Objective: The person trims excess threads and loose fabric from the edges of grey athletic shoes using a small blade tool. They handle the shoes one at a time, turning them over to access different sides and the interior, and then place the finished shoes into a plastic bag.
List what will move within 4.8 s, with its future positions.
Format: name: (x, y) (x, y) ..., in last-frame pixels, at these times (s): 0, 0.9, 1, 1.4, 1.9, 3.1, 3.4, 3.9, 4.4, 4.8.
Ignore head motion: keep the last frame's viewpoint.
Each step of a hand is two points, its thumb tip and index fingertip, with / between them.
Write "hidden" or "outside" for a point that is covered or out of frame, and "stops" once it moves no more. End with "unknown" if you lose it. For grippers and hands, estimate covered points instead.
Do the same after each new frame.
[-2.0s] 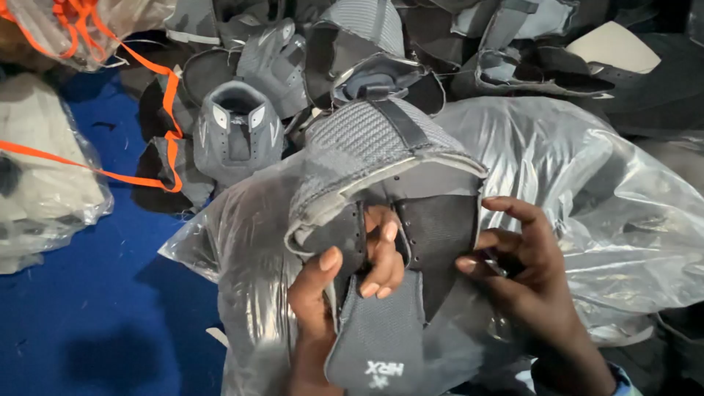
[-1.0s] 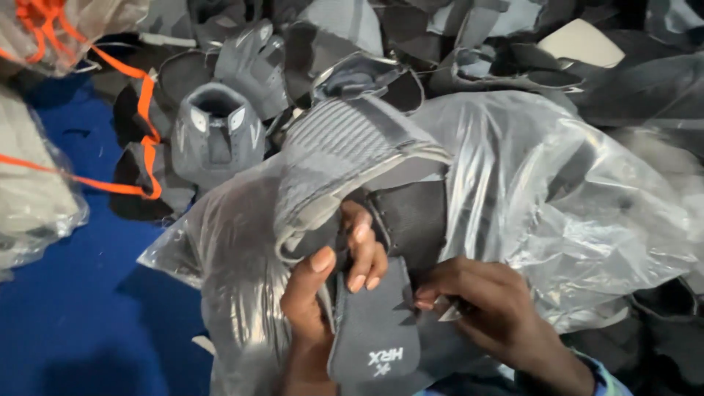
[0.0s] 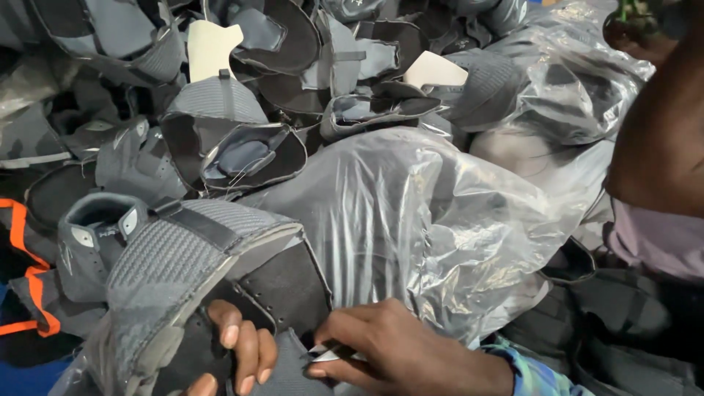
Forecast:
grey shoe upper with HRX tongue: (225, 324) (219, 327) (222, 323) (212, 329) (222, 326) hidden hidden hidden hidden hidden
small metal thread snips: (333, 354) (347, 337) (344, 337) (342, 341) (349, 331) hidden hidden hidden hidden hidden
grey shoe upper with white markings: (248, 156) (248, 156) (248, 156) (248, 156) (248, 156) (248, 156) (240, 162) (138, 176) (194, 255) (184, 263)
grey shoe upper with white markings: (207, 123) (207, 123) (207, 123) (207, 123) (207, 123) (207, 123) (207, 123) (303, 105) (343, 256) (332, 280)
left hand: (211, 375)/(227, 324) (171, 384)/(201, 326) (173, 381)/(205, 329) (162, 388)/(188, 321) (172, 386)/(206, 334) (234, 302)/(208, 251) (216, 308)/(201, 263) (213, 312)/(202, 261) (213, 295)/(217, 271) (209, 299)/(200, 270)
right hand: (320, 384)/(328, 347) (351, 357)/(336, 328) (349, 356)/(337, 327) (343, 360)/(336, 334) (352, 345)/(349, 333) unknown

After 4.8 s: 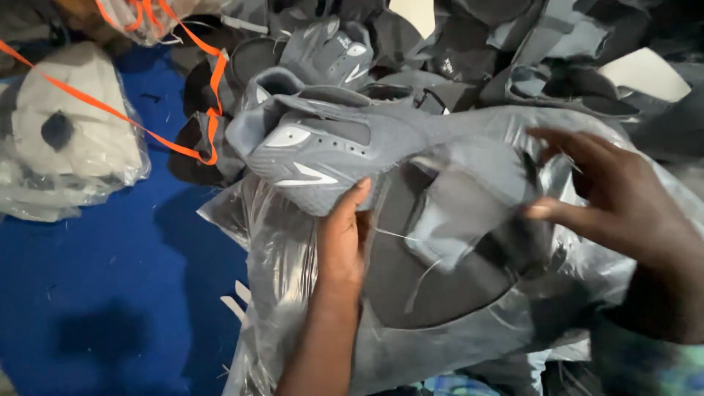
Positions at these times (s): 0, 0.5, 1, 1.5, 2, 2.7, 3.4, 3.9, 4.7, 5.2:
grey shoe upper with white markings: (336, 154) (346, 156) (381, 168) (384, 174) (375, 173) (372, 173) (331, 154) (318, 152) (319, 137) (319, 137)
grey shoe upper with white markings: (451, 231) (464, 292) (456, 321) (469, 324) (468, 329) (472, 331) (454, 334) (448, 263) (456, 265) (430, 223)
left hand: (362, 186)/(358, 162) (386, 201)/(377, 171) (414, 204)/(407, 183) (409, 207)/(403, 191) (394, 203)/(387, 187) (380, 198)/(384, 184) (329, 184)/(334, 154) (341, 197)/(354, 182) (435, 235)/(421, 149) (454, 251)/(447, 225)
right hand: (525, 211)/(536, 137) (545, 274)/(516, 228) (438, 251)/(439, 219) (469, 261)/(427, 238) (454, 263)/(423, 242) (440, 260)/(415, 239) (469, 340)/(446, 302) (554, 224)/(551, 232) (508, 229)/(508, 184) (499, 271)/(506, 258)

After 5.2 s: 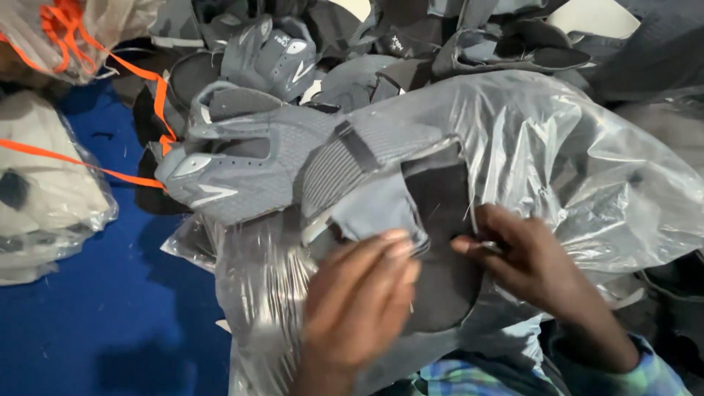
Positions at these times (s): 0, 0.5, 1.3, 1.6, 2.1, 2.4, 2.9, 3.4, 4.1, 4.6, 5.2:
small metal thread snips: hidden (480, 214) (482, 257) (494, 241) (463, 278) (469, 271) (463, 240) (490, 213) hidden hidden (524, 227)
grey shoe upper with white markings: (396, 220) (382, 225) (371, 233) (375, 232) (371, 231) (368, 236) (368, 225) (389, 223) (390, 225) (389, 222) (384, 226)
left hand: (408, 258)/(393, 236) (441, 247)/(431, 215) (453, 277)/(449, 249) (454, 256)/(447, 254) (456, 251)/(442, 255) (457, 258)/(442, 263) (442, 247)/(432, 253) (432, 260)/(418, 229) (475, 261)/(467, 230) (466, 240)/(461, 235) (485, 265)/(460, 207)
right hand: (474, 255)/(479, 241) (462, 224)/(475, 217) (465, 267)/(464, 252) (478, 255)/(478, 231) (456, 291)/(463, 264) (468, 290)/(464, 261) (447, 259)/(457, 215) (468, 224)/(473, 161) (478, 255)/(463, 217) (490, 250)/(490, 199) (518, 245)/(508, 200)

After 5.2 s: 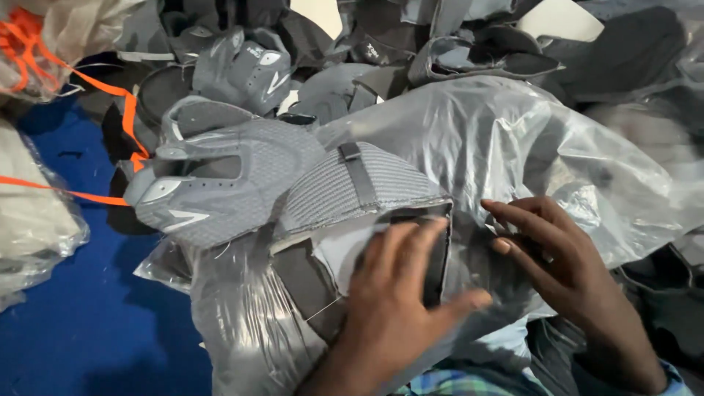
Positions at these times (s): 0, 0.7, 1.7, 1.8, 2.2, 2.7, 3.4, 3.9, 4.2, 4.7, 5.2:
small metal thread snips: (502, 230) (457, 241) (451, 251) (452, 249) (455, 242) (472, 224) (405, 264) (408, 266) (404, 266) (382, 277) (386, 280)
grey shoe upper with white markings: (361, 240) (365, 230) (356, 226) (355, 225) (346, 226) (389, 238) (373, 239) (370, 241) (369, 239) (377, 238) (377, 235)
left hand: (464, 274)/(435, 216) (425, 252)/(421, 233) (417, 255)/(409, 246) (413, 255)/(406, 248) (379, 252)/(382, 252) (322, 264)/(307, 244) (383, 275)/(377, 272) (378, 266)/(374, 268) (379, 274)/(373, 276) (362, 301)/(350, 293) (371, 298)/(361, 297)
right hand: (497, 248)/(484, 203) (455, 262)/(455, 229) (455, 266)/(441, 238) (454, 266)/(440, 238) (442, 268)/(438, 225) (453, 244)/(451, 198) (412, 282)/(404, 257) (415, 284)/(407, 262) (416, 282)/(411, 264) (395, 293)/(387, 270) (404, 292)/(393, 270)

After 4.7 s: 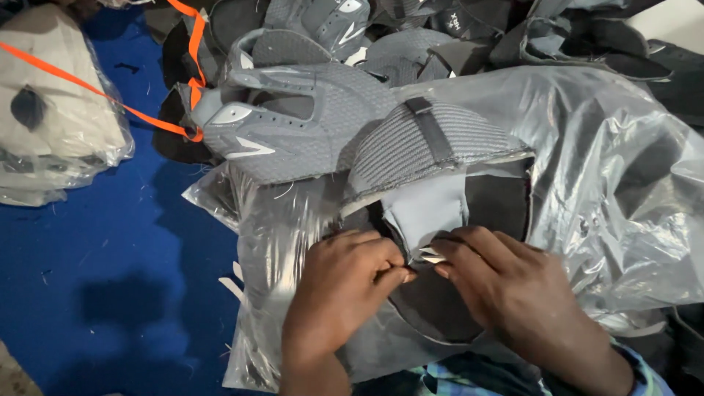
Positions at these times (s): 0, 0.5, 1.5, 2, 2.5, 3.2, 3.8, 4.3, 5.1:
small metal thread snips: (435, 255) (437, 259) (424, 258) (456, 257) (511, 235) (598, 202) (563, 205) (508, 207) (469, 198)
grey shoe upper with white markings: (438, 215) (441, 211) (424, 216) (439, 216) (398, 197) (480, 272) (469, 272) (468, 298) (497, 287)
left hand: (409, 274)/(397, 263) (427, 272)/(415, 269) (379, 213)/(320, 152) (377, 223)/(336, 241) (291, 236)/(289, 235) (406, 223)/(410, 207) (423, 201)/(415, 196) (457, 194)/(442, 201) (436, 187)/(429, 191)
right hand: (444, 274)/(442, 249) (453, 275)/(447, 251) (427, 274)/(429, 246) (446, 282)/(456, 242) (492, 304)/(472, 273) (554, 231)/(537, 200) (540, 226)/(545, 182) (481, 232)/(460, 210) (467, 223)/(455, 195)

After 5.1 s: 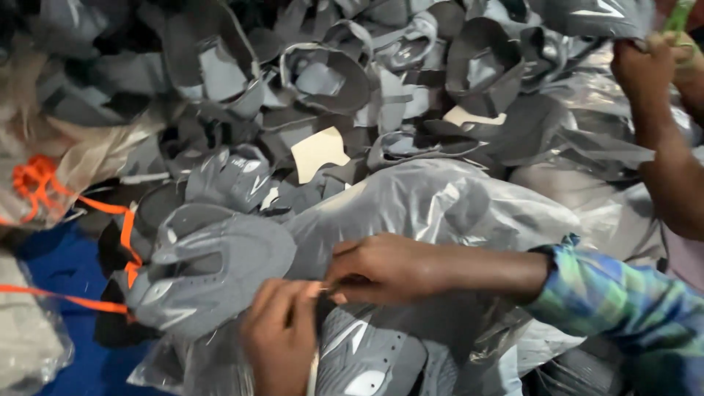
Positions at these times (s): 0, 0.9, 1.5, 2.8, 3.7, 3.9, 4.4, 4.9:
small metal thread snips: (341, 286) (394, 281) (422, 278) (379, 306) (380, 302) (376, 304) (364, 307) (356, 308)
grey shoe upper with white markings: (380, 352) (342, 268) (339, 285) (335, 278) stops
left hand: (315, 286)/(312, 292) (301, 284)/(258, 239) (387, 318)/(354, 286) (354, 304)/(345, 309) (331, 317)/(331, 291) (317, 304)/(315, 294) (330, 325)/(316, 306) (329, 321)/(322, 323)
right hand: (343, 307)/(334, 287) (406, 239)/(415, 234) (415, 288)/(429, 278) (385, 324)/(380, 301) (385, 316)/(380, 300) (379, 322)/(376, 300) (370, 324)/(364, 302) (363, 325)/(359, 300)

